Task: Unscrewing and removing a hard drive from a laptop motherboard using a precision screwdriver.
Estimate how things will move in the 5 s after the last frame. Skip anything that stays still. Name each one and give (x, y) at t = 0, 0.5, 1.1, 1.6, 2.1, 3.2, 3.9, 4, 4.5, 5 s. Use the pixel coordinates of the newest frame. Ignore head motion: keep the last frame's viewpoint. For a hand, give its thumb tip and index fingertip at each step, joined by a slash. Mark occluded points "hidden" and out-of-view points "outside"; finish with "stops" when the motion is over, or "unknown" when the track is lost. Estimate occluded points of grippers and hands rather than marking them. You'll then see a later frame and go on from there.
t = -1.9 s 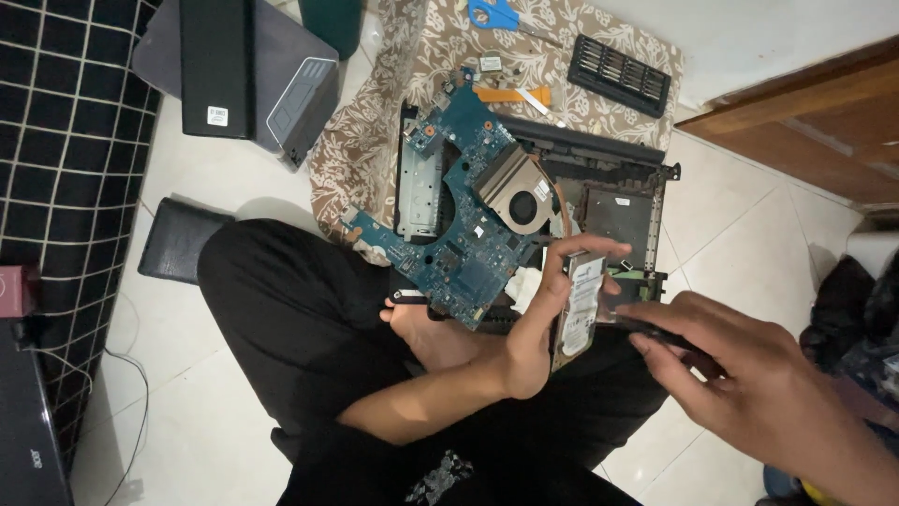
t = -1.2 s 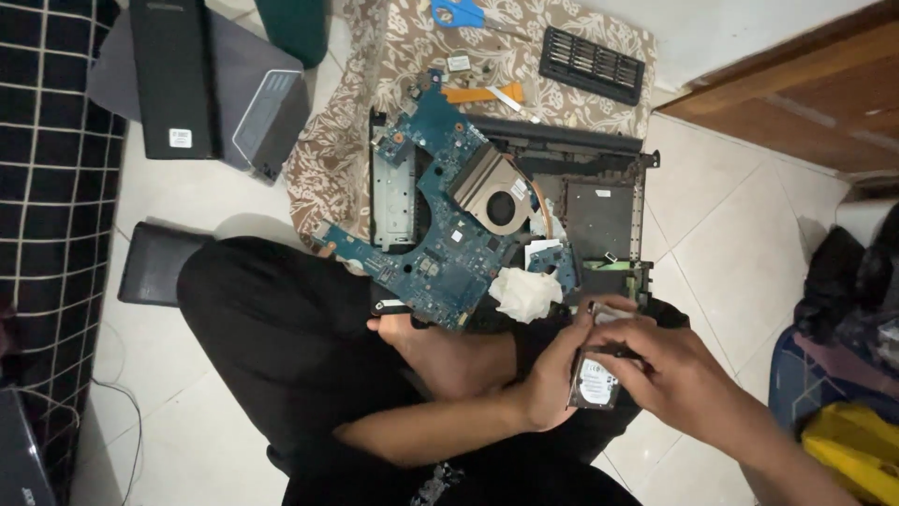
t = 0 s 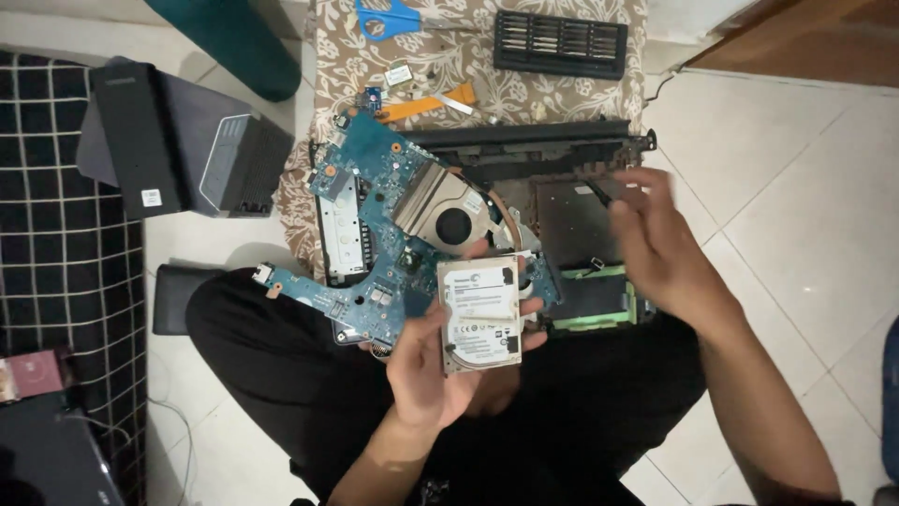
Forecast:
silver hard drive with white label: (480, 313) (477, 364) (464, 399) (468, 412) (487, 423) (453, 434) (448, 447) (429, 442) (443, 456) (458, 472)
black precision screwdriver: (601, 195) (614, 421) (532, 484) (529, 488) (546, 485) (546, 460) (527, 464) (528, 465) (522, 473) (519, 472)
left hand: (443, 308)/(485, 249) (417, 361)/(473, 293) (410, 410)/(461, 321) (416, 426)/(468, 337) (457, 467)/(487, 362) (409, 485)/(410, 417) outside/(399, 438) outside/(376, 438) outside/(392, 447) outside/(409, 460)
right hand: (618, 205)/(616, 182) (612, 431)/(602, 407) (551, 501)/(540, 478) (551, 505)/(541, 483) (556, 505)/(527, 477) (553, 477)/(524, 450) (534, 489)/(555, 479) (533, 484)/(536, 459) (536, 486)/(529, 454) (536, 496)/(549, 483)

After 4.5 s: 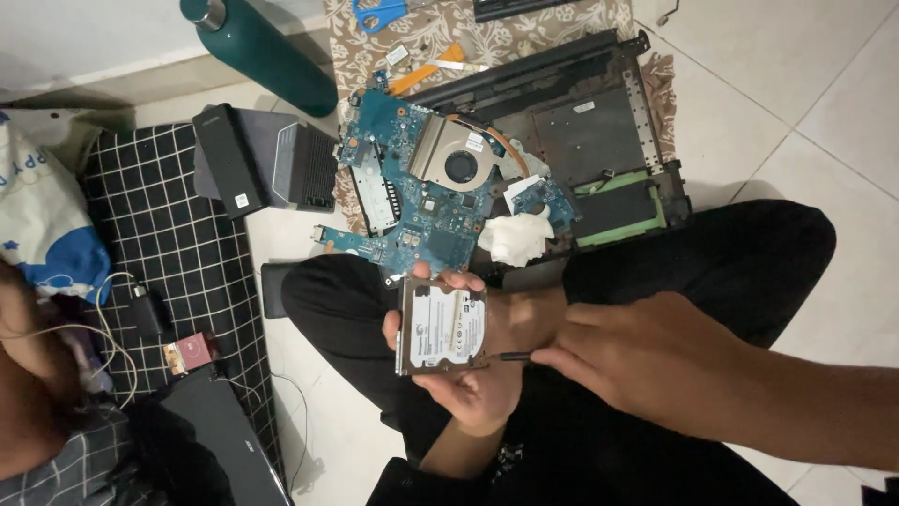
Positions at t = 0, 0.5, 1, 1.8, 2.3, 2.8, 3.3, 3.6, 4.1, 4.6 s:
silver hard drive with white label: (442, 327) (451, 333) (456, 331) (449, 328) (464, 331) (466, 332) (466, 332) (466, 331) (461, 331) (454, 331)
black precision screwdriver: (534, 357) (537, 362) (548, 362) (539, 369) (541, 390) (558, 397) (551, 392) (548, 390) (542, 384) (540, 382)
left hand: (414, 376)/(397, 318) (421, 382)/(406, 321) (425, 380)/(411, 322) (416, 375)/(404, 316) (423, 374)/(422, 316) (423, 372)/(426, 311) (423, 377)/(421, 317) (423, 377)/(423, 314) (425, 379)/(417, 317) (418, 376)/(412, 314)
right hand: (547, 365)/(541, 342) (552, 377)/(570, 372) (552, 385)/(599, 376) (549, 393)/(578, 374) (560, 453)/(559, 402) (558, 461)/(583, 421) (557, 478)/(576, 413) (572, 428)/(591, 421) (539, 498)/(574, 404) (561, 432)/(555, 371)

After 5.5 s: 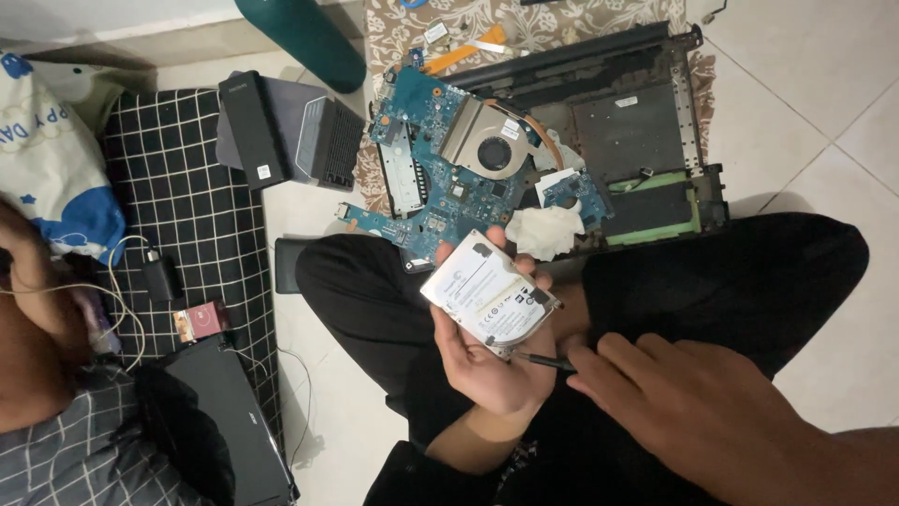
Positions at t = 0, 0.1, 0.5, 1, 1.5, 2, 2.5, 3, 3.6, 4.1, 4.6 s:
silver hard drive with white label: (490, 294) (490, 292) (505, 286) (506, 270) (457, 252) (451, 244) (447, 241) (451, 244) (445, 255) (450, 285) (449, 295)
black precision screwdriver: (565, 365) (566, 364) (538, 361) (525, 360) (624, 87) (612, 102) (627, 86) (612, 101) (642, 238) (591, 311) (593, 319)
left hand: (437, 306)/(449, 247) (437, 303)/(448, 245) (451, 289)/(471, 233) (458, 274)/(476, 221) (412, 261)/(427, 208) (407, 256)/(421, 205) (404, 256)/(417, 205) (406, 259)/(420, 206) (443, 280)/(418, 215) (482, 306)/(419, 247) (478, 314)/(415, 256)
right hand: (582, 399)/(580, 360) (585, 398)/(580, 359) (551, 367)/(518, 339) (544, 336)/(519, 338) (610, 104)/(614, 112) (610, 109)/(621, 118) (609, 98)/(616, 92) (597, 109)/(597, 104) (629, 250)/(606, 225) (619, 331)/(593, 307) (622, 344)/(600, 319)

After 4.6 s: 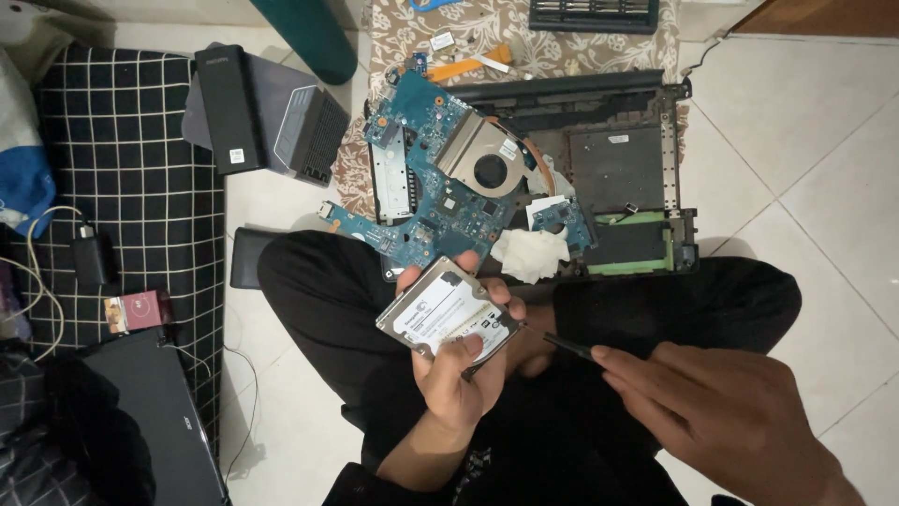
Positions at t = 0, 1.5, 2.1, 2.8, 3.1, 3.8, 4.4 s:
silver hard drive with white label: (449, 316) (452, 328) (469, 340) (467, 342) (436, 338) (439, 371) (414, 322)
black precision screwdriver: (590, 353) (595, 361) (601, 358) (569, 330) (579, 363) (586, 382) (582, 367)
left hand: (477, 339)/(418, 272) (484, 346)/(426, 291) (497, 341)/(461, 322) (491, 344)/(468, 325) (466, 348)/(413, 306) (479, 378)/(404, 351) (441, 345)/(368, 269)
right hand: (616, 380)/(599, 354) (621, 394)/(602, 354) (603, 383)/(592, 332) (593, 355)/(563, 318) (600, 404)/(580, 347) (606, 426)/(614, 392) (580, 393)/(584, 356)

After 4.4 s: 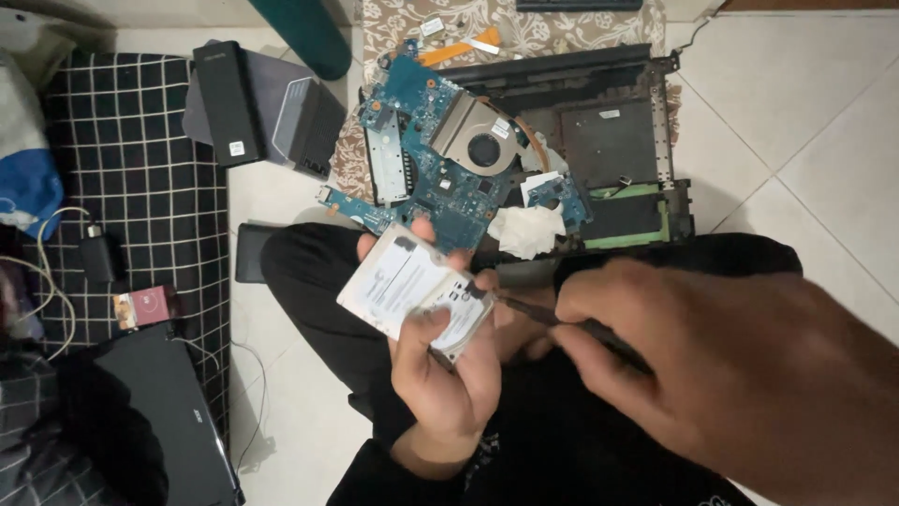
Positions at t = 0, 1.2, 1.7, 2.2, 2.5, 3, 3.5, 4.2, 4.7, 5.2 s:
silver hard drive with white label: (414, 292) (425, 295) (425, 288) (425, 287) (428, 285) (434, 282) (435, 280) (437, 269) (459, 272) (415, 261)
black precision screwdriver: (579, 326) (435, 230) (468, 235) (482, 254) (464, 224) (500, 211) (558, 182) (549, 312) (540, 318) (624, 99)
left hand: (442, 312)/(368, 244) (437, 308)/(396, 222) (443, 313)/(388, 227) (444, 315)/(384, 220) (446, 313)/(394, 230) (445, 304)/(386, 217) (447, 299)/(392, 218) (455, 291)/(403, 202) (468, 291)/(453, 208) (405, 274)/(402, 203)
right hand: (578, 351)/(580, 316) (473, 276)/(450, 224) (481, 291)/(476, 255) (474, 335)/(488, 264) (495, 272)/(468, 230) (500, 282)/(458, 221) (525, 247)/(500, 210) (553, 308)/(510, 298) (546, 313)/(522, 313) (600, 113)/(598, 122)

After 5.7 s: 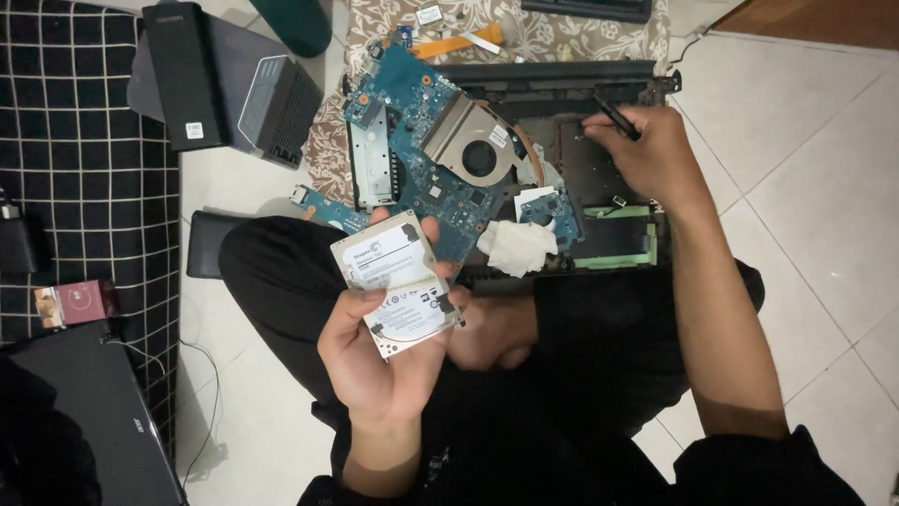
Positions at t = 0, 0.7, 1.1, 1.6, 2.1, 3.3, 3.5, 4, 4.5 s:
silver hard drive with white label: (396, 284) (499, 334) (508, 350) (509, 357) (511, 363) (513, 336) (515, 342) (530, 354) (533, 354)
black precision screwdriver: (617, 117) (698, 240) (683, 274) (696, 313) (704, 318) (610, 371) (617, 376) (629, 392) (636, 395)
left hand: (380, 292)/(381, 215) (452, 301)/(518, 277) (468, 317)/(529, 285) (471, 324)/(529, 292) (472, 334)/(528, 296) (514, 386)/(539, 322) (511, 388)/(543, 329) (504, 397)/(556, 341) (514, 397)/(561, 347)
right hand: (590, 127)/(584, 124) (753, 222)/(678, 297) (786, 263)/(649, 305) (814, 331)/(659, 331) (816, 339)/(658, 335) (640, 369)/(597, 381) (638, 374)/(602, 372) (636, 408)/(611, 376) (642, 411)/(616, 379)

